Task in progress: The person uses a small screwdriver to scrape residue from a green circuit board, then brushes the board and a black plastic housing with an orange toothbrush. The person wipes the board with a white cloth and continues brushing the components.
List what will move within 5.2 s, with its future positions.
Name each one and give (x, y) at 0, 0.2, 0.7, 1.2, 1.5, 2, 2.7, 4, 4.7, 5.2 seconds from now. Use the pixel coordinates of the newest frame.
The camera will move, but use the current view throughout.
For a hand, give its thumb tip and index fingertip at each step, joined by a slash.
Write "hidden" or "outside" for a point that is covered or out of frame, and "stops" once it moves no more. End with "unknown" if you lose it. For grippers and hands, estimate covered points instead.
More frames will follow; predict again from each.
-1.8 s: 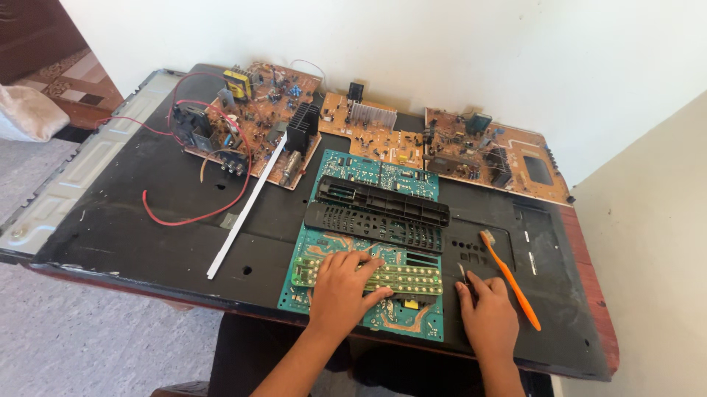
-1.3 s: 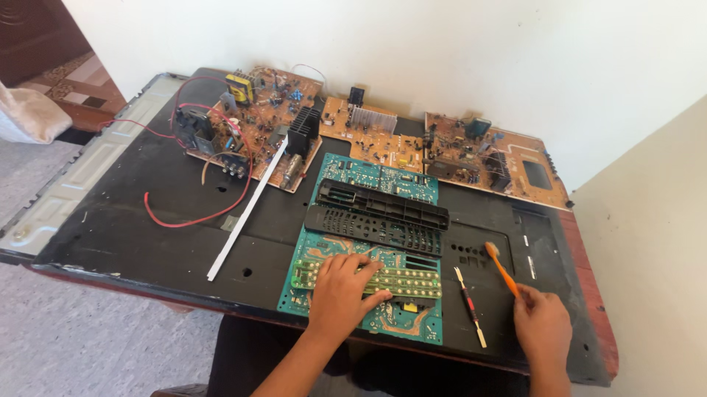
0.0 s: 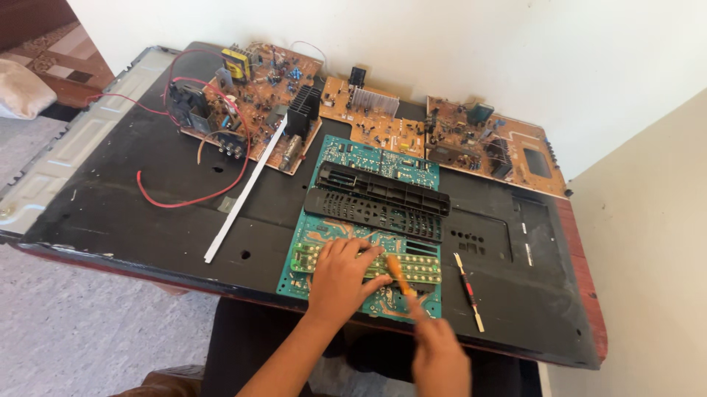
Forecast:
orange toothbrush: (414, 305) (446, 305) (449, 300) (448, 293) (468, 300) (468, 310) (447, 307) (411, 291) (346, 287) (344, 267)
left hand: (389, 280)/(379, 248) (390, 280)/(378, 248) (392, 279)/(381, 248) (392, 281)/(381, 248) (393, 283)/(382, 248) (393, 282)/(380, 248) (392, 282)/(381, 248) (342, 276)/(326, 245) (332, 279)/(318, 221) (337, 281)/(308, 214)
right hand: (422, 336)/(414, 295) (451, 334)/(444, 294) (454, 328)/(447, 292) (454, 326)/(449, 290) (467, 325)/(464, 289) (476, 347)/(470, 306) (454, 341)/(447, 305) (421, 323)/(412, 287) (367, 314)/(347, 280) (369, 289)/(345, 273)

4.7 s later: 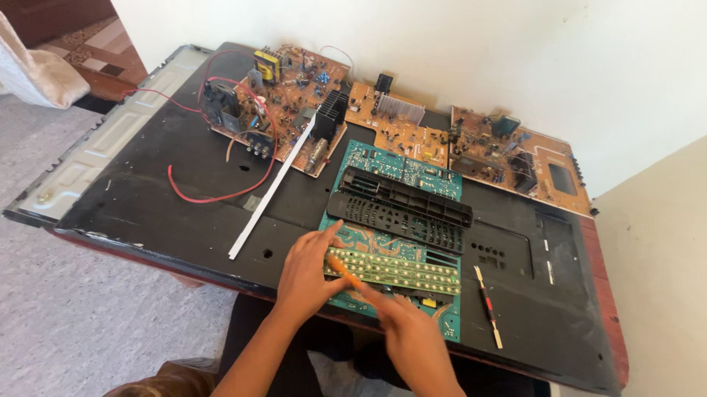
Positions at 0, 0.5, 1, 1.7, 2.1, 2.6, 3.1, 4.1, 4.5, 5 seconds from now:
orange toothbrush: (365, 290) (365, 270) (387, 280) (404, 276) (360, 277) (357, 265) (354, 278) (368, 278) (378, 287) (354, 273)
left hand: (351, 281)/(340, 222) (355, 283)/(331, 215) (357, 282)/(342, 229) (377, 311)/(381, 277) (376, 315)/(378, 285) (379, 316)/(377, 281) (382, 318)/(384, 281) (383, 311)/(384, 282) (345, 276)/(318, 234) (342, 269)/(329, 237)
right hand: (385, 318)/(366, 283) (388, 294)/(365, 276) (406, 309)/(385, 275) (421, 297)/(408, 271) (382, 292)/(358, 266) (373, 287)/(355, 259) (377, 304)/(359, 281) (389, 299)/(372, 277) (403, 315)/(382, 282) (376, 298)/(356, 270)

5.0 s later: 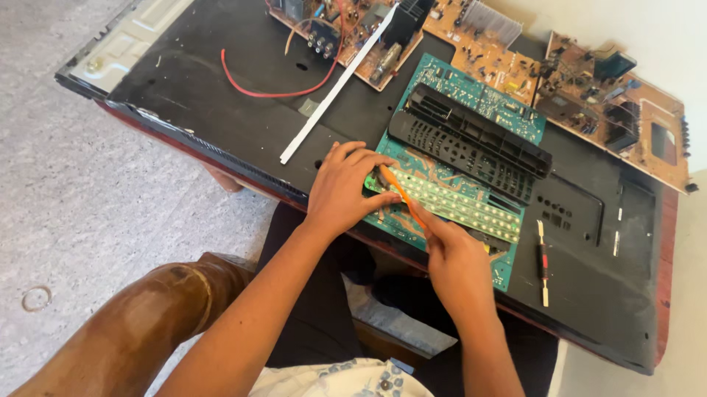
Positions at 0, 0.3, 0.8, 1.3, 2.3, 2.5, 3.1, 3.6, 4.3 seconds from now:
orange toothbrush: (412, 205) (453, 232) (504, 251) (465, 237) (478, 241) (482, 237) (457, 216) (473, 213) (463, 187)
narrow green remote circuit board: (444, 203) (444, 204) (445, 203) (446, 204) (443, 202) (445, 200) (461, 191) (468, 190) (469, 180)
left hand: (398, 198)/(390, 162) (400, 200)/(394, 162) (402, 202)/(396, 164) (400, 203)/(396, 164) (398, 199)/(395, 161) (400, 196)/(400, 159) (416, 186)/(419, 152) (423, 185)/(424, 153) (423, 179)/(425, 147)
right hand: (431, 236)/(416, 202) (470, 267)/(459, 228) (508, 282)/(507, 247) (474, 271)/(473, 236) (488, 278)/(488, 240) (491, 277)/(492, 238) (477, 255)/(468, 217) (484, 245)/(480, 217) (483, 211)/(466, 187)

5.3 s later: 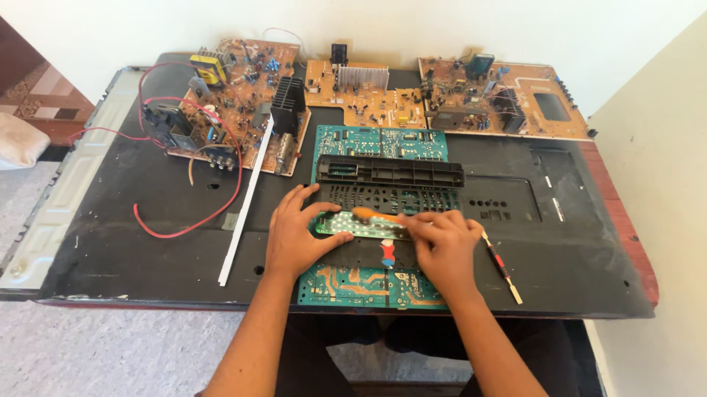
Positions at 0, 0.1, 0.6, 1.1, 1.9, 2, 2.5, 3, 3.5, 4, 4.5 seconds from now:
orange toothbrush: (407, 222) (397, 231) (395, 229) (410, 226) (396, 236) (393, 232) (395, 224) (387, 231) (387, 230) (384, 222) (383, 234)
left hand: (350, 239)/(335, 211) (350, 238)/(335, 209) (351, 238)/(335, 208) (350, 237)/(334, 209) (352, 234)/(336, 206) (351, 233)/(335, 205) (352, 235)/(336, 208) (436, 243)/(396, 152) outside outside (401, 214)/(378, 162)
right hand: (413, 231)/(401, 221) (409, 237)/(394, 226) (414, 239)/(389, 224) (423, 237)/(400, 222) (409, 246)/(393, 232) (407, 243)/(391, 229) (408, 240)/(389, 226) (396, 243)/(389, 237) (400, 241)/(385, 228) (400, 235)/(386, 219) (399, 249)/(388, 241)

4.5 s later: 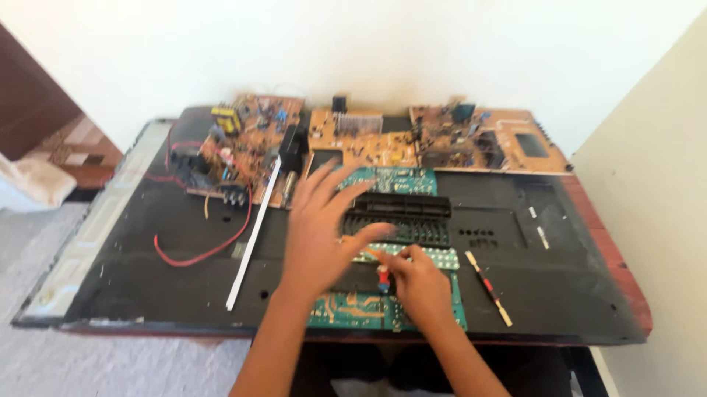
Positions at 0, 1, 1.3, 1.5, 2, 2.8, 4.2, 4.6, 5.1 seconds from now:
orange toothbrush: (379, 255) (381, 261) (419, 260) (420, 269) (465, 273) (394, 270) (423, 262) (401, 256) (401, 265)
left hand: (390, 230)/(369, 186) (341, 245)/(339, 234) (351, 248)/(346, 239) (343, 249)/(338, 240) (347, 247)/(340, 240) (345, 247)/(340, 240) (349, 244)/(343, 235) (348, 243)/(342, 235) (346, 240)/(341, 230)
right hand: (394, 269)/(383, 262) (401, 265)/(391, 256) (435, 269)/(429, 255) (432, 276)/(426, 260) (477, 282)/(474, 266) (414, 281)/(403, 269) (434, 267)/(421, 253) (410, 263)/(398, 249) (412, 268)/(401, 256)

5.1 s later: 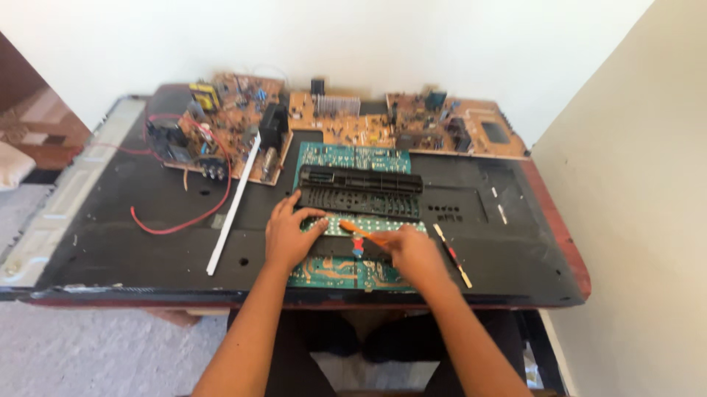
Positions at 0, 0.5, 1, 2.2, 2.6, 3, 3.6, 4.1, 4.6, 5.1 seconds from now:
orange toothbrush: (378, 240) (377, 245) (368, 247) (465, 225) (475, 230) stops
left hand: (327, 223)/(322, 214) (327, 225)/(322, 216) (326, 225)/(320, 218) (322, 219)/(318, 215) (321, 218)/(318, 213) (321, 218)/(298, 197) (327, 230)/(321, 215) (328, 229)/(319, 217) (330, 228)/(318, 209) (329, 225)/(318, 206)
right hand: (389, 247)/(379, 236) (387, 250)/(374, 238) (377, 255)/(364, 242) (474, 229)/(468, 219) (393, 221)/(390, 203) (375, 224)/(376, 211) (360, 235)/(362, 223) (366, 231)/(365, 221) (391, 201)/(389, 181) (388, 195)/(386, 177)

